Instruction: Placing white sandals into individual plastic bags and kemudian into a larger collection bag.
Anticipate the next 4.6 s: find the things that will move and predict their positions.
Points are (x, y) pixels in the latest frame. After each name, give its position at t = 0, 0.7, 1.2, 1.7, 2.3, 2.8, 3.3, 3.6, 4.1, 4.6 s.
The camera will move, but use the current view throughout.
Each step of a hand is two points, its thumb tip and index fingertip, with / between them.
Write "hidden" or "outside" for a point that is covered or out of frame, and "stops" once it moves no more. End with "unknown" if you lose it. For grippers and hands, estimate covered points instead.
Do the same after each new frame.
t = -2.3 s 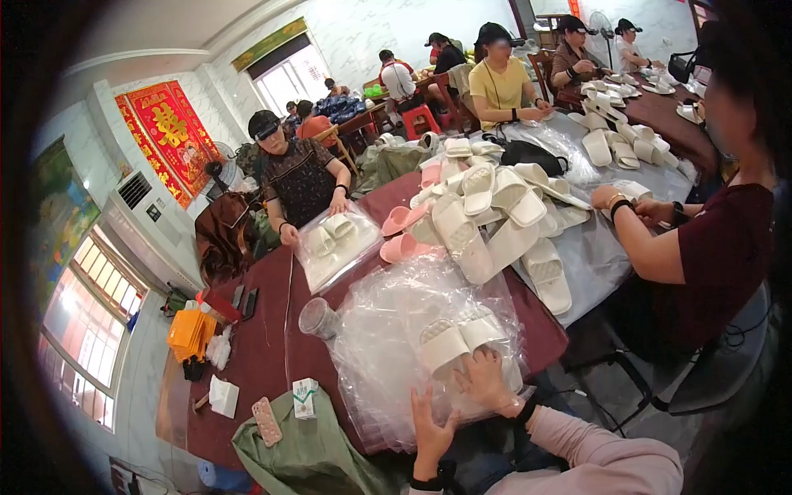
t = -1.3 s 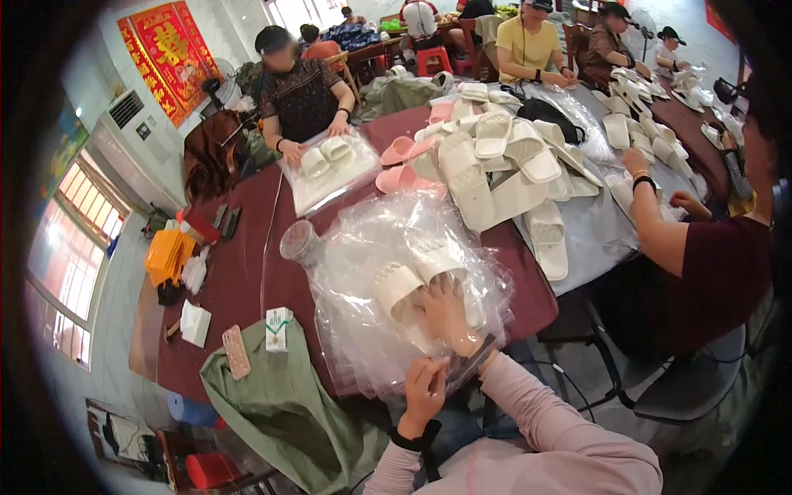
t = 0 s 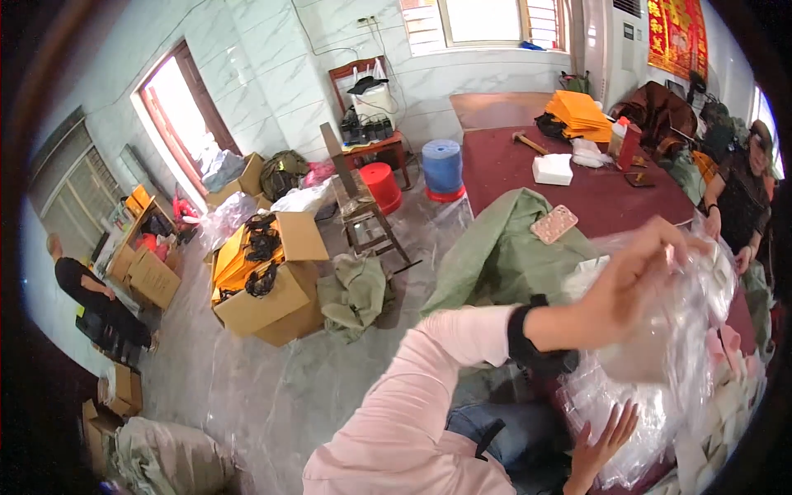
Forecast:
pair of white sandals in a clear plastic bag: (662, 324) (498, 268) (506, 301) hidden hidden hidden hidden hidden hidden hidden
large green woven sack: (507, 254) (507, 254) (507, 254) (519, 280) (517, 281) (523, 284) (562, 290) (689, 369) stops
left hand: (675, 262)/(684, 265) (459, 183)/(468, 186) (499, 231)/(498, 241) (496, 277)/(508, 260) (461, 361)/(467, 351) (460, 340)/(462, 338) (479, 295)/(495, 285) (563, 402)/(589, 403) (593, 430)/(611, 414) (591, 423)/(607, 417)
right hand: (594, 423)/(620, 404) (582, 419)/(607, 402) (581, 422)/(606, 406) (579, 420)/(605, 404) (586, 421)/(611, 403) (582, 421)/(608, 405) (577, 417)/(605, 401) (577, 409)/(606, 395) (589, 431)/(614, 419) (627, 488)/outside

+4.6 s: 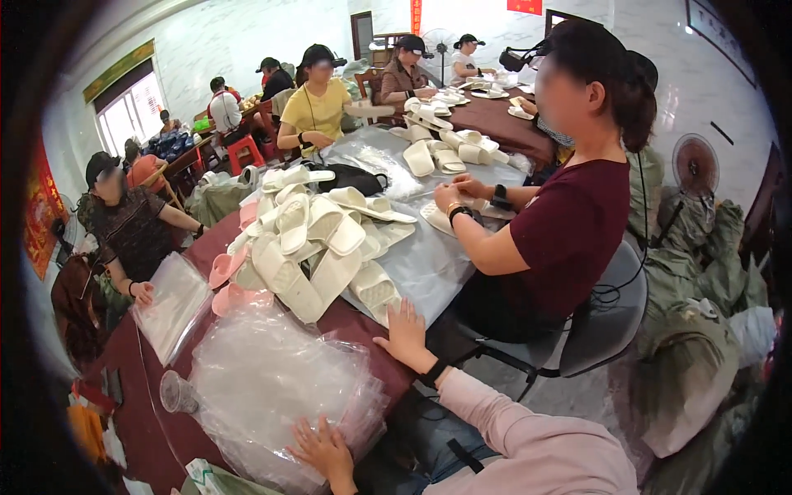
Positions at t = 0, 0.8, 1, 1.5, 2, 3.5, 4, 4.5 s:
pair of white sandals: (365, 282) (389, 292) (377, 291) (383, 299) (361, 279) (339, 377) (327, 378) (327, 369)
left hand: (334, 433)/(321, 419) (344, 436)/(337, 430) (338, 435)/(329, 423) (336, 420)/(323, 405) (345, 416)/(332, 395) (364, 413)/(331, 396) (361, 411)/(330, 392) (336, 436)/(317, 421)
right hand: (377, 337)/(390, 305) (389, 318)/(402, 286) (394, 313)/(407, 285) (396, 327)/(376, 315) (362, 328)/(343, 300) (360, 358)/(348, 345) (350, 385)/(344, 370) (334, 387)/(329, 371)

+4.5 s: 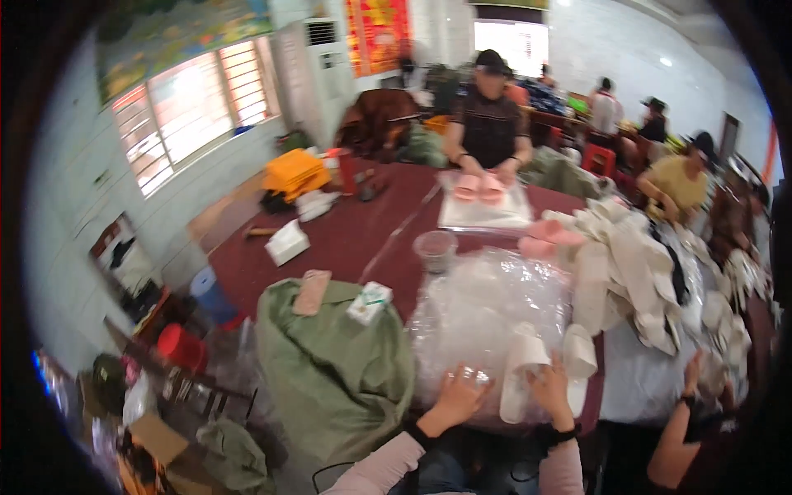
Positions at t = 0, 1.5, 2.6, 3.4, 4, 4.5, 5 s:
pair of white sandals: (544, 363) (496, 440) (539, 374) (536, 351) (536, 344) stops
clear plastic bag: (483, 328) (484, 333) (535, 344) (529, 346) (527, 345) (531, 349) (536, 349)
left hand: (482, 399)/(490, 378) (474, 387)/(483, 375) (519, 425)/(542, 412) (480, 400)/(494, 376) (483, 396)/(495, 382) (488, 403)/(493, 383) (490, 400)/(499, 380)
right hand: (529, 376)/(539, 365) (504, 473)/(497, 447) (516, 396)/(527, 389) (507, 369)/(525, 351) (508, 387)/(519, 368) (533, 403)/(544, 387) (517, 406)/(524, 398)

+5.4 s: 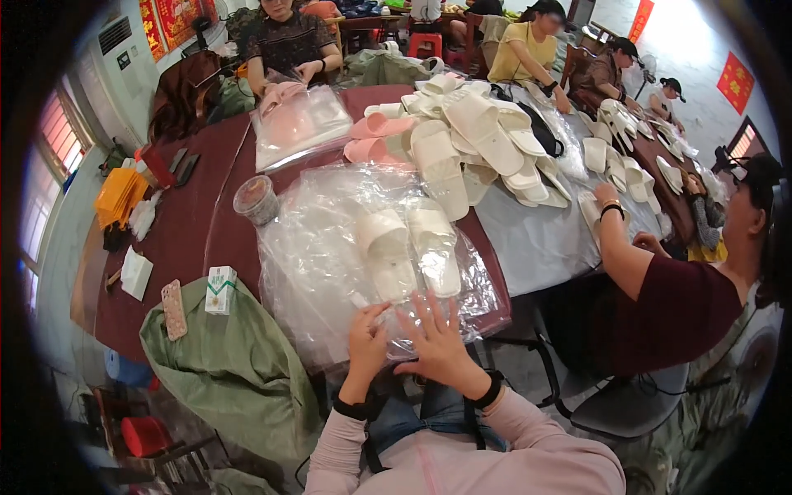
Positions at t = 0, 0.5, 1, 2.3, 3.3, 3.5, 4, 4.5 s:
large green woven sack: (233, 365) (233, 365) (233, 365) (218, 384) (211, 366) stops
pair of white sandals: (410, 250) (425, 246) (337, 318) (229, 370) hidden hidden hidden hidden
clear plastic bag: (406, 260) (418, 255) (346, 311) (237, 367) hidden hidden hidden hidden
clear plastic bag: hidden hidden hidden (244, 208) (244, 208) (244, 208) (249, 201) (271, 162)
left hand: (382, 328)/(388, 303) (390, 327)/(366, 307) (379, 320)/(361, 294) (221, 446)/(214, 435) (194, 313)/(181, 305) (251, 263)/(225, 240) (235, 233)/(236, 232) (227, 174)/(262, 169)
right hand: (402, 364)/(400, 314) (467, 285)/(466, 268) (457, 270)/(441, 250) (246, 343)/(236, 347) (325, 285)/(322, 265) (333, 287)/(329, 271) (344, 279)/(369, 243) (364, 271)/(397, 238)

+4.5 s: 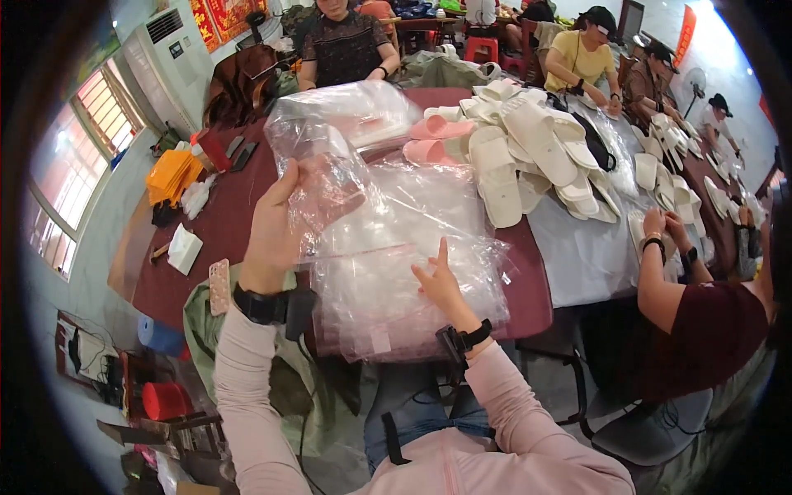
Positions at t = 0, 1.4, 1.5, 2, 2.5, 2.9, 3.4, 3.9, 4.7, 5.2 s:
clear plastic bag: (334, 155) (392, 249) (403, 251) stops
pair of white sandals: hidden hidden hidden hidden (579, 139) (579, 139) (570, 153) (611, 107) (490, 227) (451, 244)
left hand: (290, 162)/(325, 160) (353, 281)/(343, 258) (385, 288)/(378, 258) (442, 310)/(433, 271) (449, 313)/(446, 268) (445, 316)/(449, 274) (445, 313)/(449, 273) (448, 314)/(448, 273) (451, 323)/(433, 298) (456, 332)/(442, 303)
right hand: (413, 268)/(449, 239) (399, 280)/(412, 250) (409, 276)/(426, 250) (486, 208)/(499, 196) (488, 204)/(504, 183) (544, 174)/(562, 172) (546, 171)/(555, 177) (576, 142)/(576, 132) (473, 203)/(462, 197) (474, 226)/(478, 216)

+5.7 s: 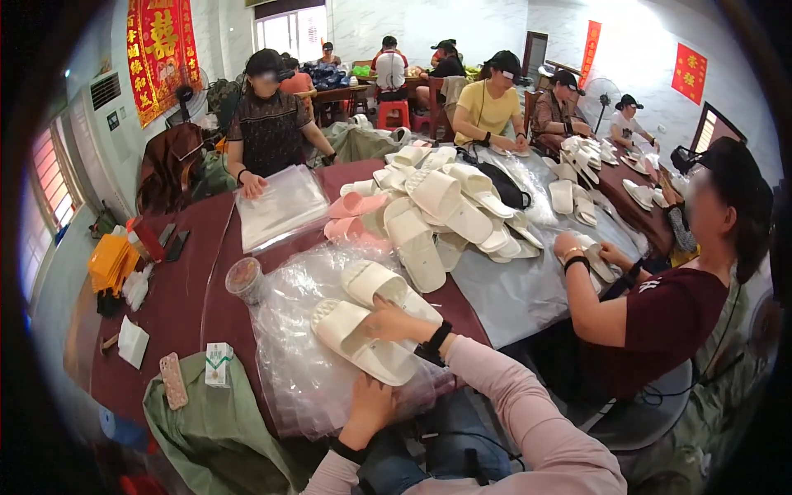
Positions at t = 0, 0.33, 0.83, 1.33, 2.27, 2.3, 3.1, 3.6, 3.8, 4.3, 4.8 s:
clear plastic bag: (340, 334) (340, 334) (350, 319) (349, 330) (350, 326) (350, 324) (353, 298) (353, 313) (347, 322) (381, 327) (414, 340)
pair of white sandals: (375, 322) (378, 315) (425, 425) (438, 439) (438, 429) (439, 430) (454, 382) (461, 378) (453, 388) (448, 388) (407, 351)
left hand: (398, 397)/(390, 379) (390, 397)/(385, 375) (379, 403)/(374, 363) (372, 385)/(373, 371) (380, 355)/(379, 346) (382, 355)/(382, 345) (383, 342)/(379, 350) (389, 358)/(398, 337) (394, 356)/(403, 330) (421, 382)/(444, 366) (463, 438)/(487, 431)
right hand: (367, 334)/(366, 325) (376, 324)/(373, 315) (453, 440)/(423, 423) (463, 456)/(431, 436) (476, 449)/(451, 427) (477, 449)/(451, 428) (465, 410)/(456, 382) (462, 385)/(465, 371) (449, 401)/(451, 386) (444, 401)/(446, 384) (405, 347)/(415, 333)

